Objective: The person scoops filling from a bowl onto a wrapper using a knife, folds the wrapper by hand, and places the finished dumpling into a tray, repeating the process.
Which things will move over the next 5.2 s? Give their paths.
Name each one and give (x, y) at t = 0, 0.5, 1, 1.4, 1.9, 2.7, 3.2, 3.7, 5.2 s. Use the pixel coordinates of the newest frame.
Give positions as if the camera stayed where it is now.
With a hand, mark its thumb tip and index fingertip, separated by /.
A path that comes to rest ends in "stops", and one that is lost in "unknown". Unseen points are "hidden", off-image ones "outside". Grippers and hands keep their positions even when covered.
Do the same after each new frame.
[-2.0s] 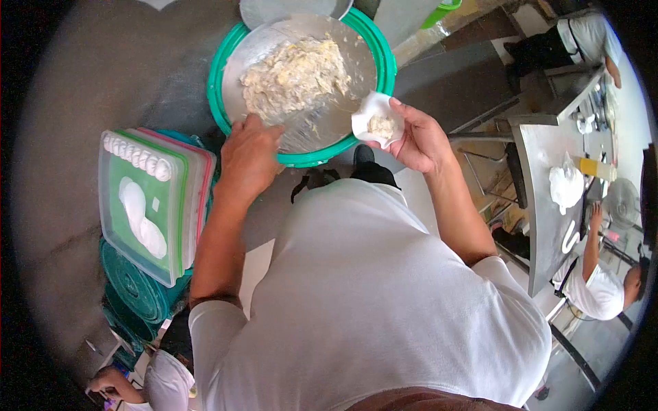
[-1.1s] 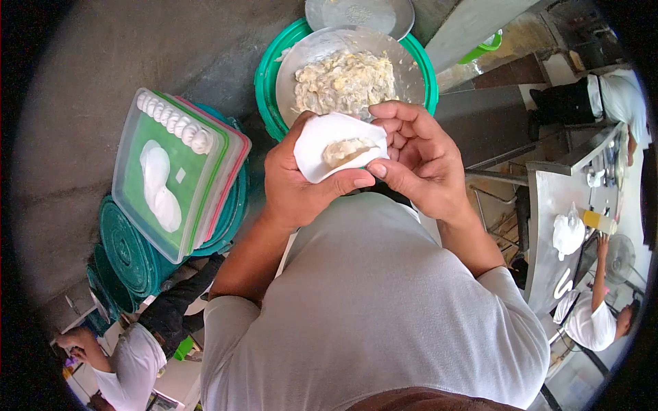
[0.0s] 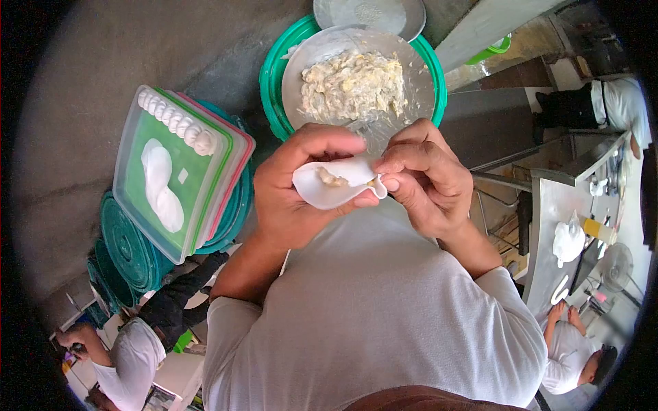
white filled dumpling: (339, 182) (347, 185) (339, 174) (339, 176) (334, 184) (318, 192) (353, 182) (359, 130) (175, 176)
left hand: (374, 193)/(360, 144) (373, 196)/(364, 161) (363, 193)/(352, 153) (351, 194)/(337, 152) (332, 199)/(322, 164) (299, 199)/(288, 182) (339, 176)/(335, 164) (352, 130)/(352, 101) (159, 192)/(161, 169)
right hand: (381, 180)/(380, 163) (382, 180)/(379, 162) (376, 183)/(371, 165) (368, 184)/(360, 166) (347, 190)/(348, 173) (314, 201)/(314, 188) (358, 182)/(354, 166) (394, 125)/(390, 117) (194, 140)/(181, 113)

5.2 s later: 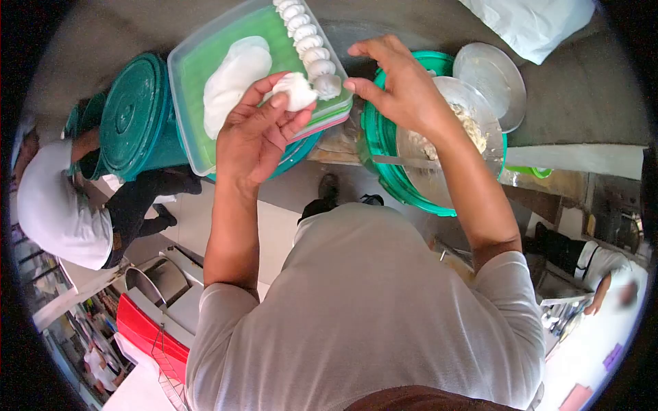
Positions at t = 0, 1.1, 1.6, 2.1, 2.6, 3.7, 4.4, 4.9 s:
white filled dumpling: (294, 91) (328, 98) stops
stack of white wrappers: (232, 82) (232, 82) (232, 82) (232, 82) (232, 82) (229, 96) stops
left hand: (277, 92)/(287, 73) (325, 114)/(328, 86) (319, 115)/(310, 90) (325, 107)/(320, 93) (320, 98)/(316, 79) (204, 89)/(197, 74) (211, 90)/(208, 75) (219, 82)/(218, 63)
right hand: (353, 82)/(358, 49) (340, 75)/(320, 38) (339, 80)/(320, 43) (333, 78)/(321, 43) (335, 87)/(325, 44) (236, 62)/(226, 59) (234, 56)/(228, 58) (231, 67)/(237, 55)

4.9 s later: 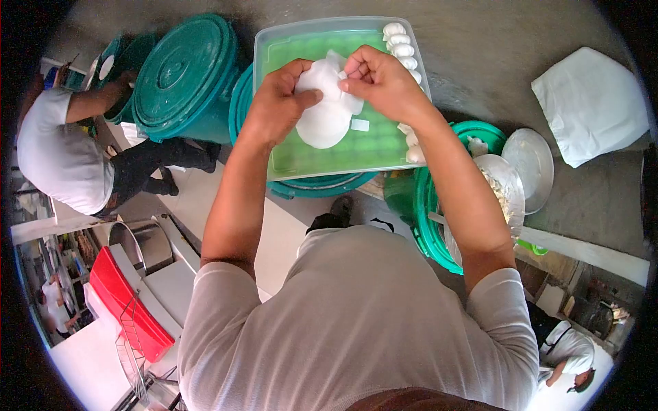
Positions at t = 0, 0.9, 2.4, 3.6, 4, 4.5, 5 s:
white filled dumpling: (341, 80) (421, 104) (480, 289) (472, 284) stops
stack of white wrappers: (324, 106) (364, 124) stops
metal table knife: (437, 218) (437, 218) (469, 225) (463, 246) (470, 233) (473, 245) (470, 232)
left hand: (321, 94)/(325, 71) (395, 87)/(398, 65) (470, 229)/(476, 228) (445, 252)/(462, 238) (458, 234)/(466, 229) (456, 243)/(465, 241) (460, 225)/(468, 224)
right hand: (339, 84)/(347, 73) (450, 65)/(440, 66) (497, 296)/(491, 284) (490, 288)/(483, 277) stops

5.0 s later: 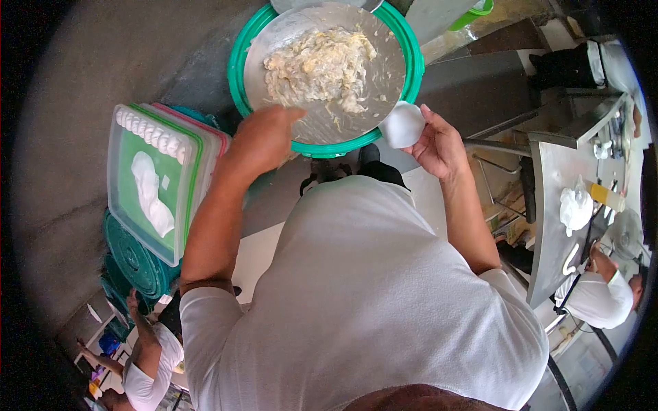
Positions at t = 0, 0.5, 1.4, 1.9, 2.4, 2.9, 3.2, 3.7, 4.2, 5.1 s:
white filled dumpling: (402, 125) (408, 124) (401, 130) (399, 130) (401, 132) (401, 128) (403, 119) (364, 98) (368, 112) (257, 201)
metal table knife: (311, 108) (365, 131) (334, 117) (341, 126) (373, 135) (370, 133) (312, 109) (260, 132) stops
left hand: (285, 123)/(300, 107) (318, 148)/(339, 130) (296, 136)/(312, 119) (305, 145)/(320, 131) (321, 152)/(345, 136) (315, 147)/(337, 135) (282, 128)/(292, 114) (331, 103)/(335, 90) (381, 156)/(364, 102) (300, 212)/(258, 168)
right hand: (427, 103)/(406, 106) (435, 107)/(411, 104) (426, 109)/(404, 111) (424, 109)/(402, 110) (432, 109)/(404, 108) (425, 106)/(399, 106) (420, 101)/(400, 98) (380, 128)/(368, 85) (400, 134)/(380, 83) (308, 199)/(298, 155)

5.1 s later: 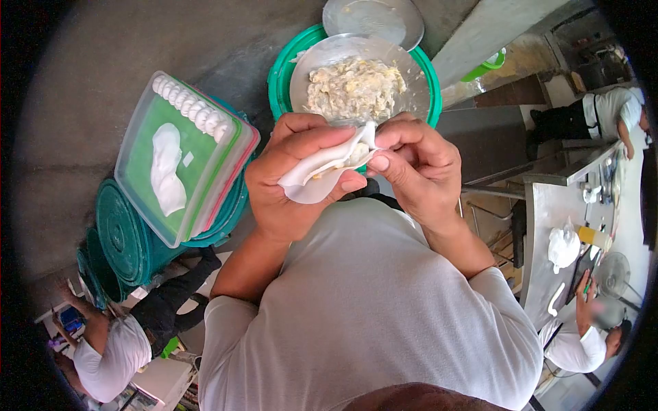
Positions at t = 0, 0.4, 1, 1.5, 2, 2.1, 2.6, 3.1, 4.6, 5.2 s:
white filled dumpling: (329, 164) (289, 187) (265, 202) (290, 207) (357, 195) (368, 188) (407, 170) (415, 157) (328, 120) (256, 121)
left hand: (364, 182)/(348, 131) (326, 199)/(306, 146) (287, 221)/(269, 174) (311, 224)/(295, 185) (379, 216)/(371, 182) (387, 207)/(373, 172) (409, 182)/(402, 151) (412, 159)/(410, 137) (329, 127)/(319, 98) (264, 127)/(246, 102)
right hand: (371, 173)/(376, 132) (340, 178)/(334, 160) (305, 202)/(289, 189) (311, 211)/(305, 195) (383, 203)/(384, 186) (395, 200)/(396, 181) (423, 178)/(426, 159) (427, 151)/(428, 135) (342, 92)/(344, 117) (264, 99)/(274, 110)

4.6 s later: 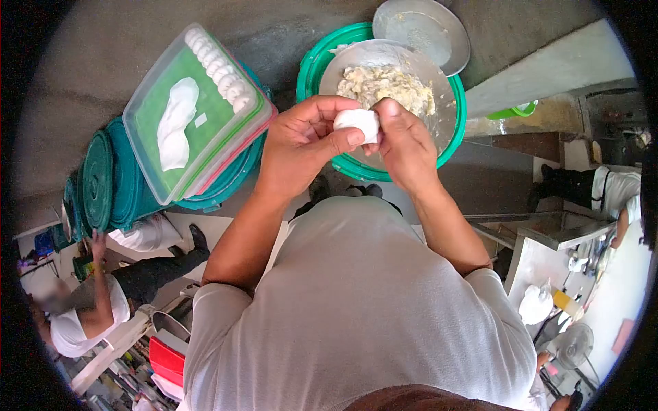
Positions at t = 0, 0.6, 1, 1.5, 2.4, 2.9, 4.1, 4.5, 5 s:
white filled dumpling: (357, 126) (283, 105) (166, 59) (182, 48) stops
round white wrapper: hidden hidden hidden hidden hidden (163, 106) (385, 64) (457, 101) (474, 156)
stack of white wrappers: (176, 123) (176, 123) (176, 123) (176, 123) (179, 125) (164, 123) (205, 101) (207, 97) (212, 110)
metal table knife: (324, 124) (324, 124) (324, 124) (324, 124) (324, 124) (324, 124) (324, 124) (324, 124) (358, 129)
left hand: (357, 135)/(355, 102) (291, 115)/(279, 83) (167, 55)/(156, 50) (179, 50)/(177, 37) (163, 132)/(156, 130) (160, 117)/(150, 96) (190, 101)/(187, 74) (204, 95)/(183, 74) (345, 128)/(348, 118)
right hand: (379, 103)/(373, 127) (299, 86)/(305, 99) (300, 101)/(300, 108) (318, 110)/(319, 114) (244, 111)/(250, 113) (172, 104)/(182, 87) (410, 54)/(388, 37) (480, 95)/(460, 84) (496, 152)/(480, 144)

